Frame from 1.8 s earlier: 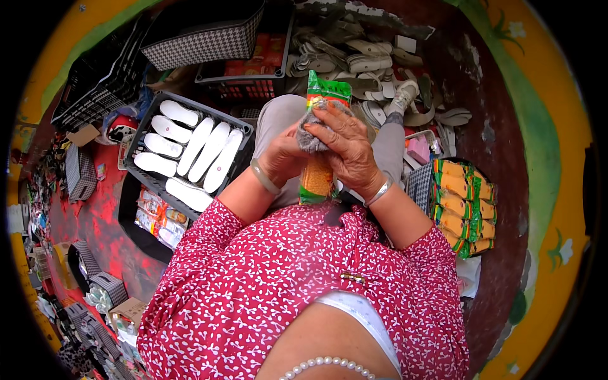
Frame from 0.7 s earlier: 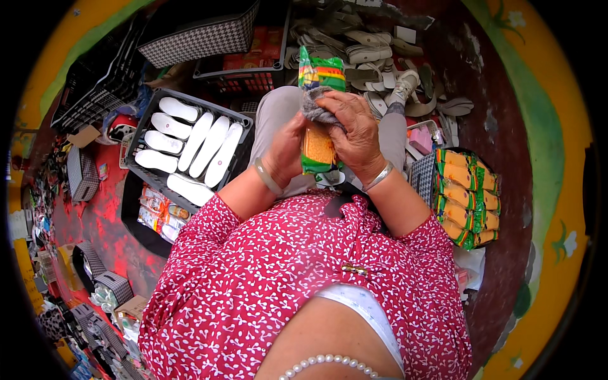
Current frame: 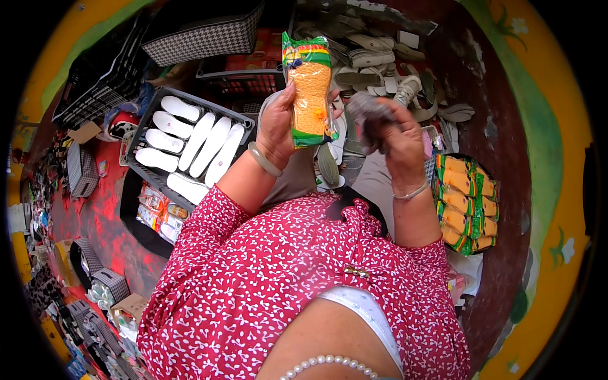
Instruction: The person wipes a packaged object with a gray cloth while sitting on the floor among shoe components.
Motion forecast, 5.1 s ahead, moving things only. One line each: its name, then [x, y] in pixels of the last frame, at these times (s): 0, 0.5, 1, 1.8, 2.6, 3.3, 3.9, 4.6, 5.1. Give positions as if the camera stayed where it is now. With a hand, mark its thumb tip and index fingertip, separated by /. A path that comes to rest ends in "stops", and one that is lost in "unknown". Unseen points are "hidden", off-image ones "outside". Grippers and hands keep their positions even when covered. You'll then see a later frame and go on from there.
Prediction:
green and orange insole packet: [309, 91] [307, 88] [332, 94] [308, 77] [302, 73] [295, 68] [317, 73] [321, 82] [297, 74]
gray cloth: [367, 118] [322, 143] [357, 123] [351, 138] [363, 128] [363, 123] [360, 137] [375, 129] [376, 128]
left hand: [292, 78]/[320, 73] [307, 89]/[317, 74] [327, 100]/[342, 84] [302, 77]/[321, 59] unknown
right hand: [379, 119]/[373, 101] [335, 159]/[328, 137] [359, 133]/[366, 116] [353, 145]/[356, 125] [391, 113]/[383, 111] [386, 118]/[362, 102] [357, 134]/[357, 118] [369, 128]/[375, 112] [389, 123]/[398, 104]

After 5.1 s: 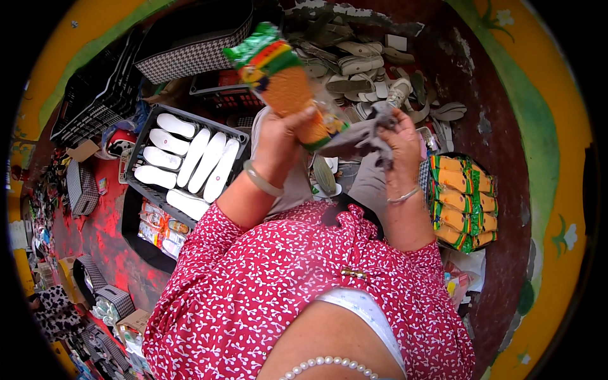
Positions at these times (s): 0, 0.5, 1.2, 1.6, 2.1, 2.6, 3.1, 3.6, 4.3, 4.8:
green and orange insole packet: [285, 87] [305, 92] [332, 103] [324, 105] [318, 102] [296, 83] [312, 101] [312, 109] [273, 99] [330, 133]
gray cloth: [367, 135] [376, 135] [356, 150] [348, 148] [353, 155] [363, 148] [347, 160] [349, 164] [372, 158] [380, 152]
left hand: [310, 109]/[311, 95] [324, 121]/[326, 107] [340, 133]/[344, 114] [328, 116]/[333, 109] [321, 112]/[328, 106] [303, 94]/[308, 80] [318, 108]/[327, 105] [300, 90]/[310, 80] [261, 83]/[266, 68] [330, 138]/[337, 116]
right hand: [378, 129]/[387, 109] [401, 122]/[373, 105] [347, 141]/[342, 123] [342, 134]/[337, 123] [351, 147]/[342, 132] [376, 134]/[353, 128] [337, 143]/[337, 139] [340, 148]/[337, 147] [391, 137]/[375, 134] [393, 140]/[372, 122]

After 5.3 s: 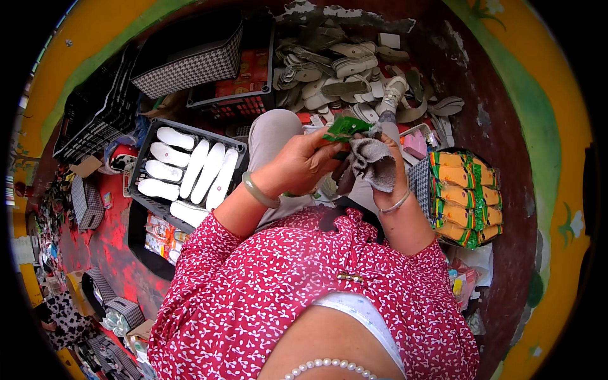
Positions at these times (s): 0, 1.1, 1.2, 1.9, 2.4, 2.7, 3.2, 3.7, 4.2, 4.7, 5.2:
green and orange insole packet: [340, 141] [315, 178] [312, 179] [323, 175] [315, 143] [326, 132] [324, 136] [316, 128] [283, 102] [305, 105] [327, 161]
gray cloth: [371, 163] [355, 153] [352, 154] [399, 126] [385, 136] [338, 149] [327, 162] [330, 171] [354, 152] [356, 144] [370, 133]
left hand: [340, 150]/[345, 136] [347, 153]/[348, 160] [345, 152]/[348, 159] [334, 153]/[335, 159] [305, 102]/[322, 111] [321, 111]/[335, 111] [318, 114]/[329, 111] [305, 98]/[315, 95] [250, 79]/[256, 68] [274, 98]/[280, 85] [348, 148]/[346, 121]
right hand: [366, 134]/[359, 130] [347, 146]/[344, 129] [347, 143]/[352, 135] [428, 99]/[419, 103] [425, 117]/[392, 102] [340, 119]/[332, 114] [331, 134]/[322, 129] [333, 147]/[323, 145] [399, 130]/[353, 122] [358, 128]/[362, 116] [360, 134]/[361, 122]

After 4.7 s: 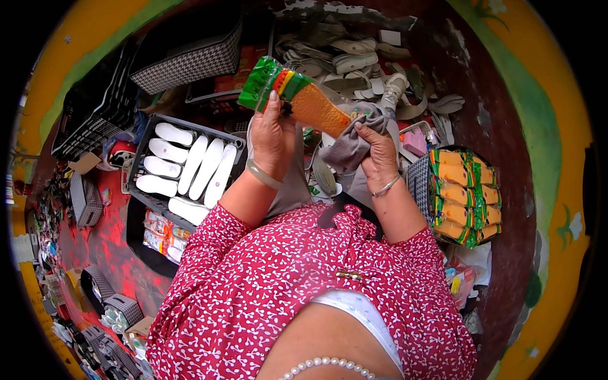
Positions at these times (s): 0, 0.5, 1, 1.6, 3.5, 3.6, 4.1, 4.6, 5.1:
green and orange insole packet: [304, 101] [326, 157] [328, 165] [324, 152] [309, 174] [309, 174] [310, 157] [309, 175] [297, 143]
gray cloth: [355, 141] [370, 129] [385, 126] [369, 134] [342, 139] [340, 139] [359, 131] [329, 149] [324, 174]
left hand: [273, 94]/[279, 80] [347, 145]/[346, 117] [348, 146]/[349, 131] [331, 134]/[327, 130] [323, 142]/[329, 135] [320, 141]/[326, 134] [306, 131]/[313, 122] [316, 144]/[323, 131] [283, 117]/[285, 110]
right hand: [358, 125]/[362, 112] [360, 131]/[361, 118] [393, 108]/[388, 106] [382, 135]/[370, 117] [349, 122]/[347, 116] [349, 123]/[346, 117] [378, 113]/[367, 106] [321, 138]/[322, 124] [312, 168]/[312, 162]

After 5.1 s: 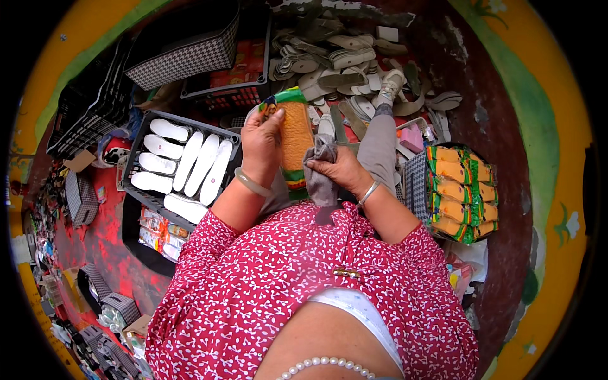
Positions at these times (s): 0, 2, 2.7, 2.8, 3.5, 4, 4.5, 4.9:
green and orange insole packet: [295, 138] [413, 128] [513, 214] [502, 207] [475, 180] [475, 179] [470, 177] [476, 175]
gray cloth: [321, 169] [375, 170] [345, 167] [346, 164] [336, 169] [334, 171] [334, 173] [328, 165]
left hand: [280, 111]/[282, 103] [375, 173]/[383, 158] [345, 165]/[353, 154] [346, 165]/[353, 154] [336, 169]/[343, 159] [335, 172]/[341, 163] [335, 175]/[342, 164] [329, 167]/[336, 155]
right hand: [309, 163]/[309, 157] [410, 142]/[403, 131] [516, 221]/[517, 216] [506, 214]/[507, 213] [475, 185]/[475, 189] [480, 181]/[489, 187] [468, 180]/[477, 181] [477, 161]/[481, 161]

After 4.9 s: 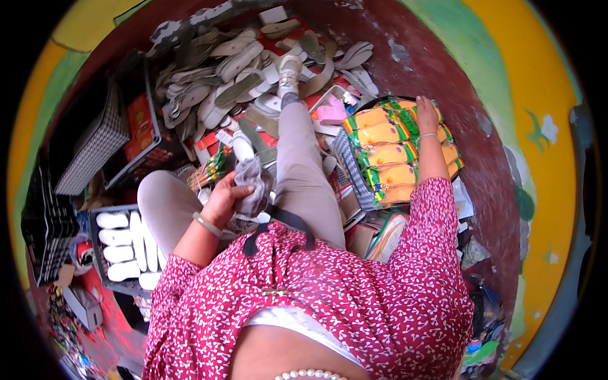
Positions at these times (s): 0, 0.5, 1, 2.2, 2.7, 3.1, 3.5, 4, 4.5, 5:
gray cloth: [252, 187] [271, 195] [293, 195] [291, 190] [289, 186] [290, 177] [266, 179] [256, 147] [236, 173] [199, 175]
green and orange insole packet: [211, 168] [211, 168] [211, 168] [211, 133] [186, 124] [178, 184] [178, 217] [177, 218] [188, 215] [210, 241]
left hand: [253, 189]/[256, 173] [245, 208]/[253, 198] [211, 137]/[210, 133] [213, 136]/[211, 134] [181, 128]/[186, 123] [176, 148]/[184, 133] [190, 185]/[194, 162] [183, 183]/[188, 168] [191, 173]/[204, 167] [206, 182]/[210, 158]
right hand: [414, 98]/[419, 96] [270, 190]/[263, 177] [297, 170]/[295, 184] [297, 165]/[289, 177] [294, 163]/[287, 171] [305, 149]/[290, 151] [288, 136]/[276, 129] [277, 123]/[259, 125] [262, 148]/[231, 146] [206, 187]/[195, 161]

